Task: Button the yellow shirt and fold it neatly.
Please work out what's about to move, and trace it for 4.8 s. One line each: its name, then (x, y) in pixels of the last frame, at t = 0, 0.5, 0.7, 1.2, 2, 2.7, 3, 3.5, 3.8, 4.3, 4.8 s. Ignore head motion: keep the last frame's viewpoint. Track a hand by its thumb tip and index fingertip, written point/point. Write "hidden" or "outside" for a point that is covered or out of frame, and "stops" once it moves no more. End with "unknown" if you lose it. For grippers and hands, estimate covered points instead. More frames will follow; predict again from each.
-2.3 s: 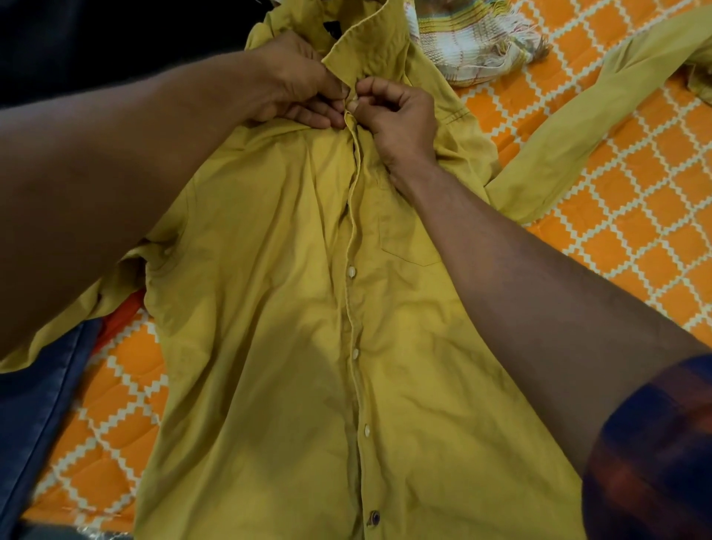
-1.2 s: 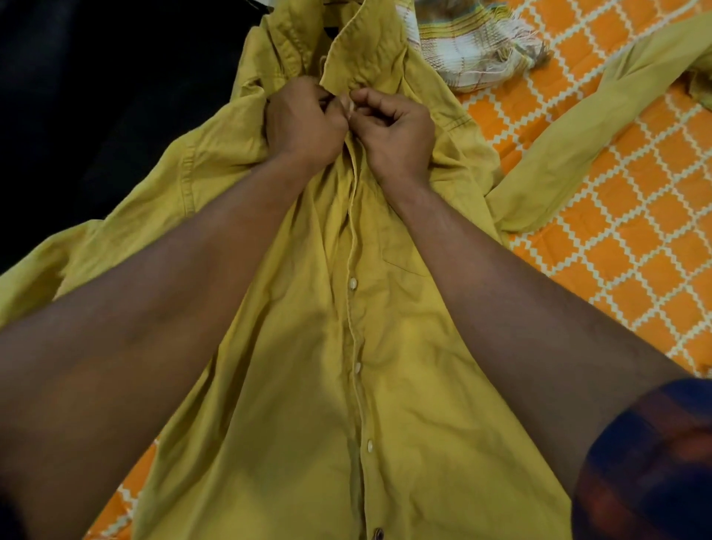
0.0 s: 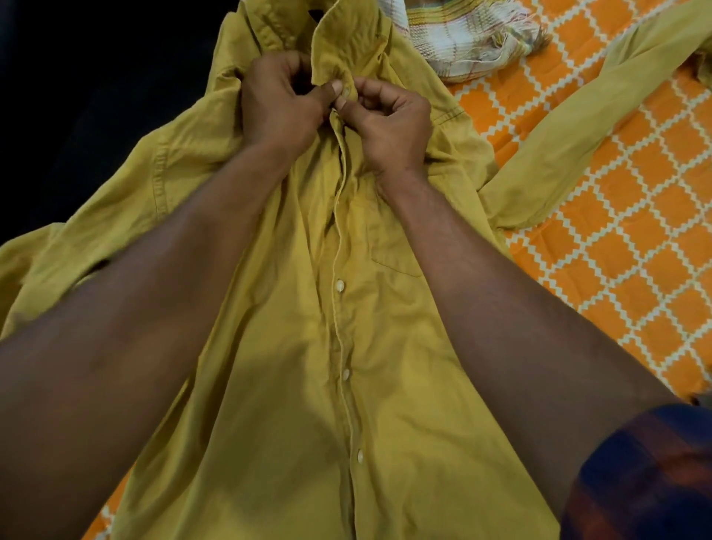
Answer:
yellow button-up shirt: (336, 303) (337, 303) (337, 303) (337, 302) (337, 301) (336, 301) (336, 300) (335, 301) (340, 284) (363, 314) (407, 330)
left hand: (339, 79)/(333, 82) (345, 85)/(333, 83) (342, 82)/(331, 85) (332, 80)/(319, 90) (334, 87)/(324, 99) (324, 86)/(324, 93) (327, 87)/(322, 88) (325, 81)/(334, 79) outside (476, 200)/(456, 85) (537, 240)/(584, 175)
right hand: (340, 105)/(357, 92) (344, 106)/(354, 96) (343, 105)/(355, 93) (352, 112)/(357, 94) (345, 110)/(351, 102) (341, 111)/(342, 102) (342, 117)/(342, 105) (347, 92)/(335, 109) (495, 116)/(475, 68) outside (693, 336)/(677, 295)

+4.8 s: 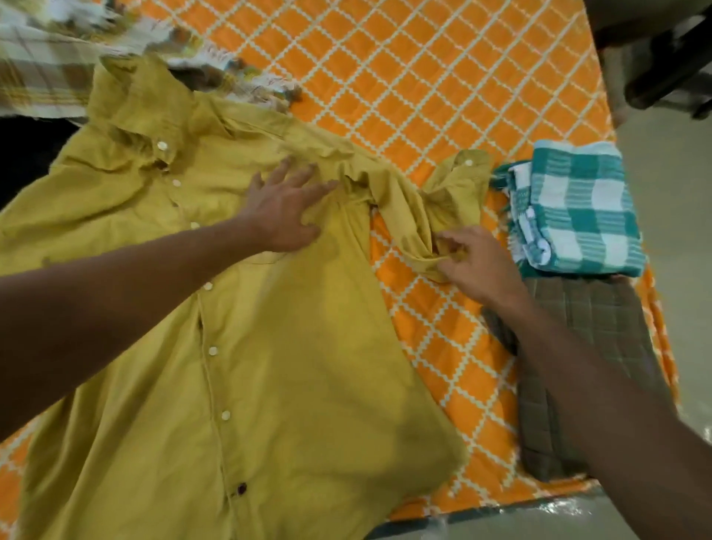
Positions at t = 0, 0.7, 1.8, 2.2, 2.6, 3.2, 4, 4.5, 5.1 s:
yellow button-up shirt: (228, 317) (238, 302) (139, 365) (60, 391) (98, 389) (198, 358) (212, 313) (202, 338) (80, 379)
left hand: (318, 228)/(333, 175) (380, 193)/(379, 147) outside outside outside (148, 351)/(146, 321) (434, 351)/(359, 320) (326, 439)/(328, 403) outside
right hand: (430, 263)/(433, 239) (439, 3)/outside outside outside outside (168, 234)/(167, 230) (323, 180)/(340, 178) (343, 180)/(340, 186) outside

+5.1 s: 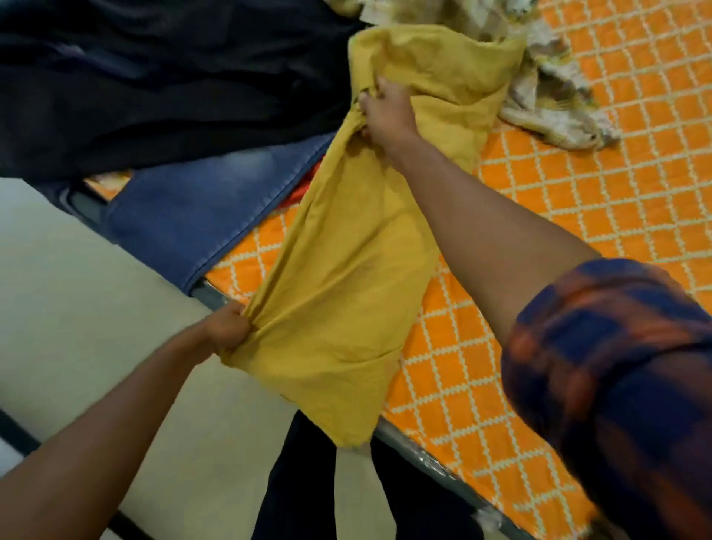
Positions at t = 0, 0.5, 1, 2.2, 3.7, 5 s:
yellow button-up shirt: (367, 234) (365, 221) (372, 237) (345, 415) (383, 262) (388, 253)
left hand: (246, 328)/(261, 320) (258, 311)/(245, 320) (282, 331)/(260, 303) (217, 456)/(226, 441) (371, 188)/(360, 186) (359, 157)/(364, 138)
right hand: (358, 96)/(360, 98) (387, 250)/(441, 249) (349, 364)/(378, 334) (359, 531)/(348, 516) (434, 225)/(461, 208) (464, 179)/(471, 178)

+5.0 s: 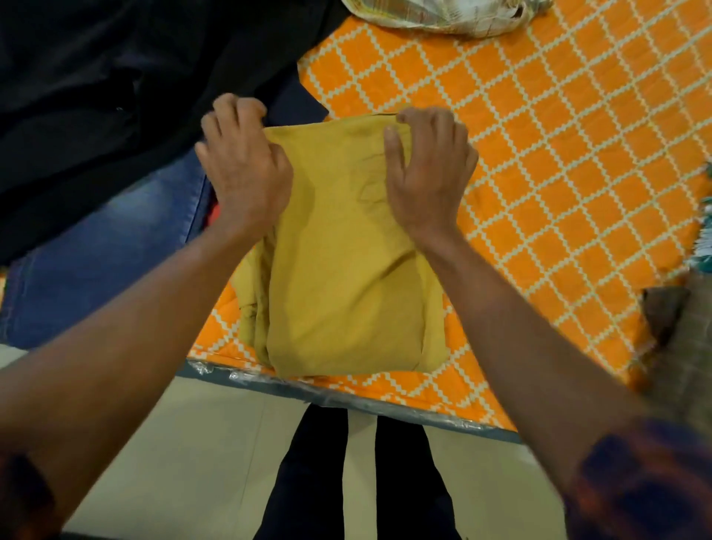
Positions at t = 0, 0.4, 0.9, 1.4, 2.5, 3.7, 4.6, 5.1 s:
yellow button-up shirt: (345, 245) (345, 242) (349, 247) (351, 255) (381, 275) (377, 254) (454, 274) outside
left hand: (263, 147)/(259, 119) (325, 199)/(301, 164) (350, 278)/(337, 235) (368, 334)/(360, 286) (311, 214)/(313, 236) (374, 253)/(340, 214) (438, 277)/(380, 247) outside/(679, 283)
right hand: (396, 127)/(404, 121) (367, 216)/(379, 185) (342, 272)/(338, 229) (368, 310)/(369, 267) (455, 229)/(462, 214) (409, 226)/(439, 186) (493, 275)/(501, 249) outside

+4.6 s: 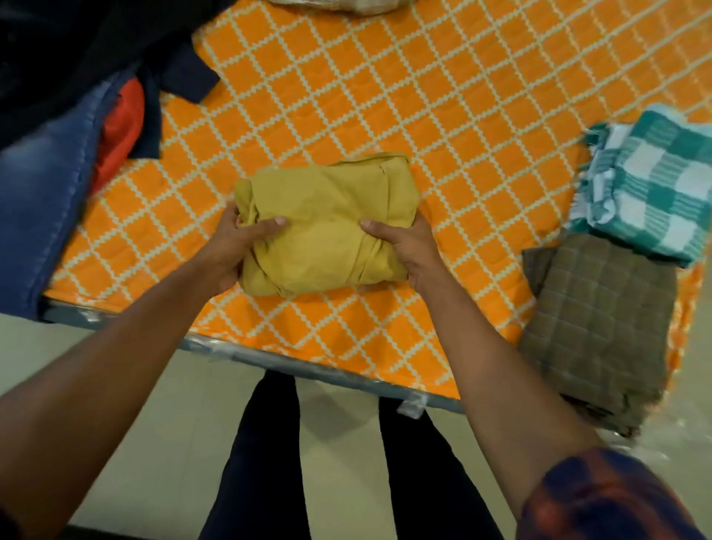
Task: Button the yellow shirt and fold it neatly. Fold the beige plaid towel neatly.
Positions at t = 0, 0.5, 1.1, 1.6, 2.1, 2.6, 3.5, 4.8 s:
yellow button-up shirt: (326, 226) (639, 275) (670, 342) (674, 335) (689, 335) hidden hidden hidden
beige plaid towel: (345, 6) (345, 6) (345, 6) (345, 6) (345, 6) (345, 6) (345, 6) outside
black garment: (67, 45) (67, 45) (67, 45) (67, 45) (67, 45) (67, 45) outside outside
left hand: (291, 219)/(261, 202) (550, 280)/(521, 229) (689, 302)/(692, 277) (652, 318)/(669, 263) (566, 275)/(549, 229) (39, 224)/outside outside (152, 209)/(108, 120)
right hand: (362, 227)/(378, 207) (657, 297)/(675, 266) (595, 392)/(604, 379) (681, 399)/(661, 419) (632, 286)/(662, 262) (167, 205)/(126, 168) (10, 101)/outside outside/(122, 6)

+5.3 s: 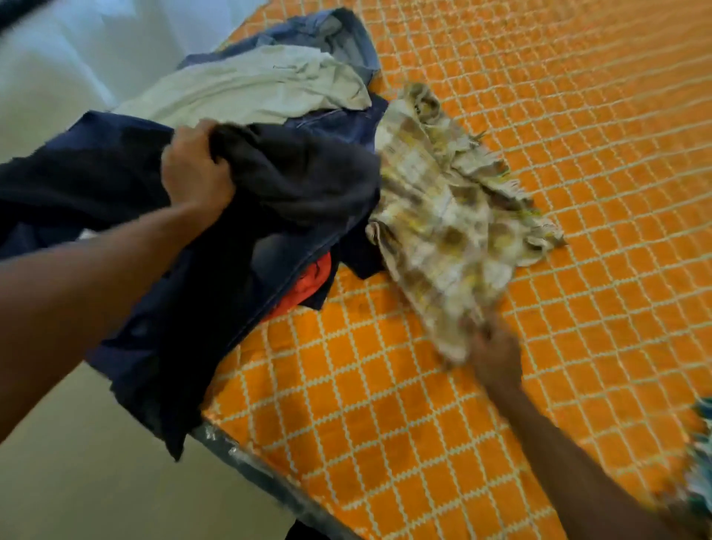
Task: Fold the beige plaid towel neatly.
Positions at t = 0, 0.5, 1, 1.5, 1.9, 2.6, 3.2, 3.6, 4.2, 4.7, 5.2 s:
beige plaid towel: (451, 212) (375, 310) (354, 322) (347, 328) (337, 328) (350, 314) (343, 326) (301, 360) (373, 336) (347, 363) (348, 389)
black garment: (211, 217) (223, 228) (204, 245) stops
left hand: (214, 153)/(216, 132) (305, 283)/(297, 215) (300, 436)/(295, 440) (350, 437)/(325, 412) (295, 492)/(297, 464) (260, 463)/(258, 492) (206, 484)/(207, 498) (45, 506)/(82, 502) outside outside/(241, 486) outside
right hand: (468, 316)/(463, 319) (286, 490)/(276, 448) (331, 446)/(314, 433) (361, 485)/(354, 468) (330, 518)/(325, 499) (297, 434)/(289, 422) (287, 440)/(298, 407) (328, 372)/(335, 353) (332, 491)/(302, 454) outside (450, 366)/(433, 349)

